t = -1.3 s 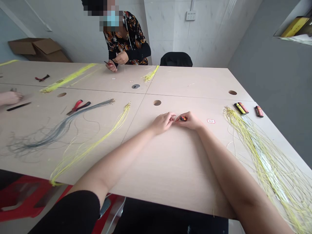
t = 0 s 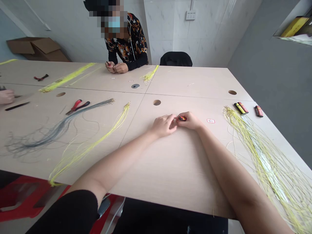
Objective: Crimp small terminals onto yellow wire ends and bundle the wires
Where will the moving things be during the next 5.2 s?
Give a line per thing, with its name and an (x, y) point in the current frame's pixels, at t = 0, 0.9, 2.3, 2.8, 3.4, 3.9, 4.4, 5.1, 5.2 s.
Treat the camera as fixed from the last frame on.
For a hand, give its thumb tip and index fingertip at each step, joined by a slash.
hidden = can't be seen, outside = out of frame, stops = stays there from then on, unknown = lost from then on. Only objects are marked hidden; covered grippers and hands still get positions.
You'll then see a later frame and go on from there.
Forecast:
left hand: (174, 126)/(175, 120) (173, 123)/(171, 125) (173, 121)/(172, 123) (171, 121)/(171, 123) (171, 121)/(171, 124) stops
right hand: (179, 122)/(181, 124) (179, 118)/(179, 119) (176, 119)/(176, 121) stops

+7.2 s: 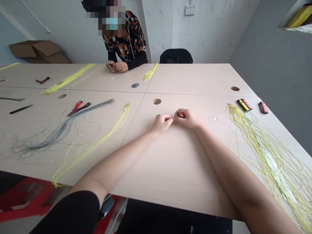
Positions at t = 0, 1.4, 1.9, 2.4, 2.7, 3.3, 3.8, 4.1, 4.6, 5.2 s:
black and orange lighter: (181, 114) (181, 114) (181, 114) (181, 114) (181, 115) (181, 114) (182, 113) (182, 114) (182, 114) (191, 106)
right hand: (176, 118)/(176, 119) (176, 117)/(176, 119) (176, 117)/(176, 119) (176, 118)/(176, 119) (176, 118)/(176, 119) (177, 117)/(177, 118) (178, 115)/(176, 117) (177, 117)/(176, 119) (177, 116)/(176, 118) (181, 108)/(181, 109)

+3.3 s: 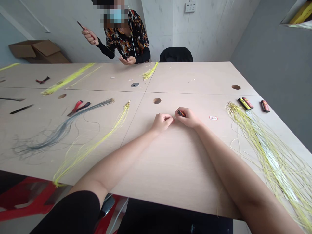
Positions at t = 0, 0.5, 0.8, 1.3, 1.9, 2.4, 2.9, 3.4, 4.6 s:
black and orange lighter: (181, 113) (183, 113) (182, 114) (182, 114) (192, 105) (179, 110) (179, 114) (177, 115) (175, 115)
right hand: (177, 116)/(177, 118) (178, 114)/(176, 116) (177, 116)/(176, 118) (177, 115)/(176, 117) (181, 107)/(181, 108) (170, 113)/(176, 117) (176, 109)/(179, 119) (172, 112)/(178, 120) (172, 115)/(176, 119)

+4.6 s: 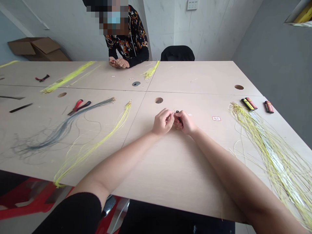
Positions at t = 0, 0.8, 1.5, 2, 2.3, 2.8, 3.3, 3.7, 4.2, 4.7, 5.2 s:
black and orange lighter: (178, 116) (178, 116) (184, 110) stops
right hand: (175, 115)/(179, 119) (175, 115)/(179, 119) (175, 111)/(180, 116) (174, 112)/(175, 115) (174, 111)/(175, 114) (174, 111)/(174, 114) (175, 109)/(175, 113) (174, 112)/(175, 114) stops

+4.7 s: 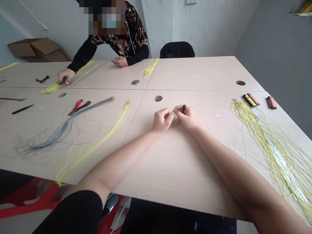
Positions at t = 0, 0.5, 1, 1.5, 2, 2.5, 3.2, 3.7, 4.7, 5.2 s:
left hand: (171, 113)/(168, 120) (171, 113)/(168, 119) (171, 114)/(168, 119) (171, 114)/(167, 119) (173, 113)/(170, 120) (177, 115)/(175, 122) (173, 112)/(172, 118) (173, 112)/(173, 118) (171, 112)/(169, 119) (172, 113)/(169, 119)

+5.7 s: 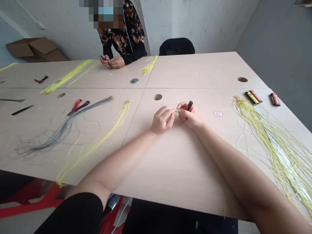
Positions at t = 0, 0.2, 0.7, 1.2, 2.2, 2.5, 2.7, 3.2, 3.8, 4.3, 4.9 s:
black and orange lighter: (190, 106) (190, 106) (184, 111) (182, 112) (180, 112) (180, 113) (180, 113) (182, 111) (190, 105) stops
short knotted yellow wire: (176, 110) (177, 111) (179, 113) (188, 140) (192, 122) (191, 128) (192, 130) (188, 123) (177, 108) stops
left hand: (174, 113)/(176, 115) (173, 113)/(177, 113) (173, 117)/(179, 113) (176, 126)/(181, 129) (183, 126)/(181, 141) (182, 132)/(177, 149) (181, 134)/(178, 149) (179, 127)/(176, 139) (174, 113)/(172, 120) stops
right hand: (177, 111)/(178, 109) (177, 111)/(180, 112) (175, 117)/(179, 118) (174, 122)/(177, 121) (174, 124)/(175, 121) (173, 124)/(176, 122) (172, 124)/(175, 122) (174, 121)/(177, 119) (178, 107)/(180, 111) (177, 110)/(179, 114) (178, 111)/(179, 113)

